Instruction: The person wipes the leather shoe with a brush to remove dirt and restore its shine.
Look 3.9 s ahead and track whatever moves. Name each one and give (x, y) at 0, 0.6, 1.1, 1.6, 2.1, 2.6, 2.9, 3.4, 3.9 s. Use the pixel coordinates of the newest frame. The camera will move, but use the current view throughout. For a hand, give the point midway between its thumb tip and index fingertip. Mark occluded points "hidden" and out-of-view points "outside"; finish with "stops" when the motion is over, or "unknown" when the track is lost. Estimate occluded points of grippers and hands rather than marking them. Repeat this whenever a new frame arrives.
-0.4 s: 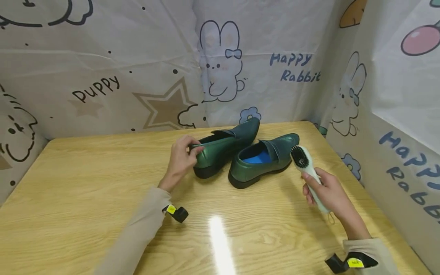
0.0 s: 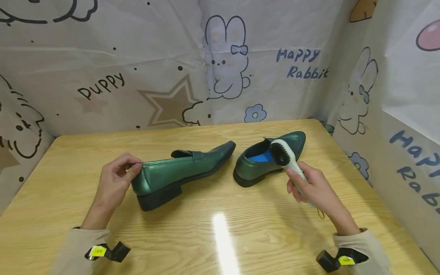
green leather loafer: (182, 172) (195, 209) (236, 201) (226, 203) (225, 200) (237, 189) (229, 191) (235, 193) (239, 192)
pale green shoe brush: (291, 167) (273, 160) (241, 183) (218, 185) (217, 182) (208, 199) (210, 190) (212, 194) (211, 199)
left hand: (142, 164) (145, 190) (195, 177) (194, 179) (199, 198) stops
right hand: (278, 171) (266, 173) (236, 178) (211, 189) (212, 187) (203, 200) (206, 195) (205, 197) (205, 201)

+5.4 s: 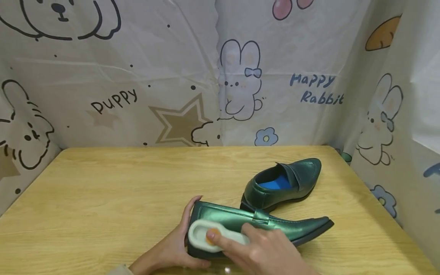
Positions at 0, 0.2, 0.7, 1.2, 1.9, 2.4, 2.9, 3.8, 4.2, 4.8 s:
pale green shoe brush: (220, 238) (222, 230) (219, 233) (219, 236) (224, 228) (222, 230) (217, 243) (230, 225) (237, 216) (235, 224)
right hand: (214, 240) (214, 236) (213, 238) (212, 240) (217, 232) (214, 234) (210, 241) (221, 230) (226, 224) (227, 229)

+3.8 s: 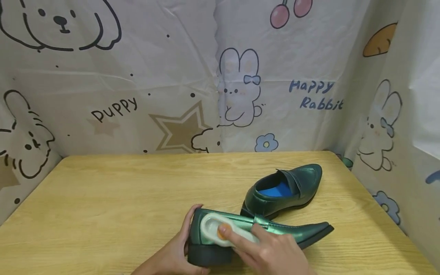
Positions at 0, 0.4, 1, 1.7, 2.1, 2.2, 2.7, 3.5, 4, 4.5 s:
green leather loafer: (253, 229) (247, 237) (253, 228) (254, 234) (246, 240) (253, 230) (246, 239) (253, 232) (243, 241) (255, 235)
pale green shoe brush: (230, 233) (238, 224) (236, 232) (229, 249) (242, 226) (235, 236) (240, 227) (232, 246) (243, 225) (225, 257)
right hand: (222, 238) (226, 232) (227, 238) (221, 252) (230, 232) (227, 238) (230, 233) (226, 245) (236, 229) (219, 259)

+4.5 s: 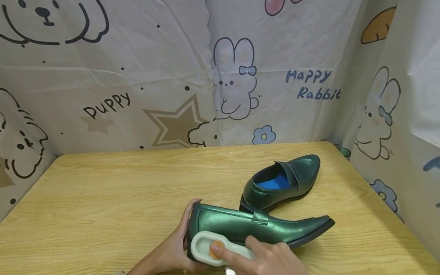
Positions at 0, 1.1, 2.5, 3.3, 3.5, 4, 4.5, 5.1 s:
green leather loafer: (253, 228) (253, 224) (252, 227) (243, 233) (243, 232) (249, 227) (251, 226) (257, 222)
pale green shoe brush: (223, 251) (231, 235) (225, 246) (243, 217) (244, 216) (243, 227) (250, 228) (254, 233)
right hand: (217, 253) (224, 238) (217, 251) (237, 222) (237, 222) (236, 234) (239, 237) (248, 238)

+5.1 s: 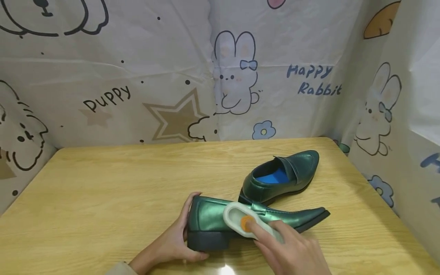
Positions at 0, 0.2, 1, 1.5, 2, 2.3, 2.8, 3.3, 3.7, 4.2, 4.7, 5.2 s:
green leather loafer: (256, 216) (255, 216) (237, 223) (236, 219) (247, 221) (255, 220) (251, 221) (247, 222) (254, 226) (243, 219) (244, 223) (248, 224)
pale green shoe brush: (252, 226) (253, 231) (261, 227) (261, 231) (274, 222) (253, 243) (283, 218) (278, 229) (249, 255) (271, 234) (273, 233) (277, 231)
left hand: (199, 217) (199, 217) (200, 216) (199, 216) (200, 217) (200, 217) (198, 214) (198, 215) (200, 206) (211, 206) (213, 221) (212, 217)
right hand: (247, 230) (248, 233) (254, 235) (256, 237) (266, 231) (252, 247) (275, 227) (269, 236) (245, 257) (266, 240) (267, 241) (271, 239)

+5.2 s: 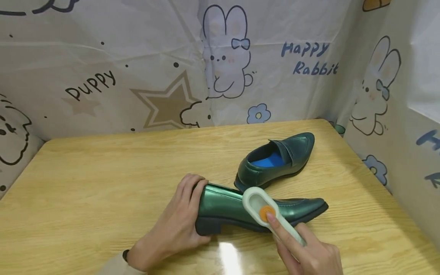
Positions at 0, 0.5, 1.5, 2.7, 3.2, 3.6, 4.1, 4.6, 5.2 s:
green leather loafer: (243, 211) (244, 209) (241, 202) (240, 200) (248, 204) (250, 206) (242, 202) (248, 204) (247, 202)
pale green shoe brush: (272, 217) (272, 216) (271, 218) (265, 222) (287, 206) (293, 205) (272, 226) (290, 212) (322, 201)
left hand: (206, 205) (200, 205) stops
right hand: (265, 225) (267, 223) (267, 224) (261, 230) (279, 213) (285, 208) (269, 228) (282, 216) (311, 205)

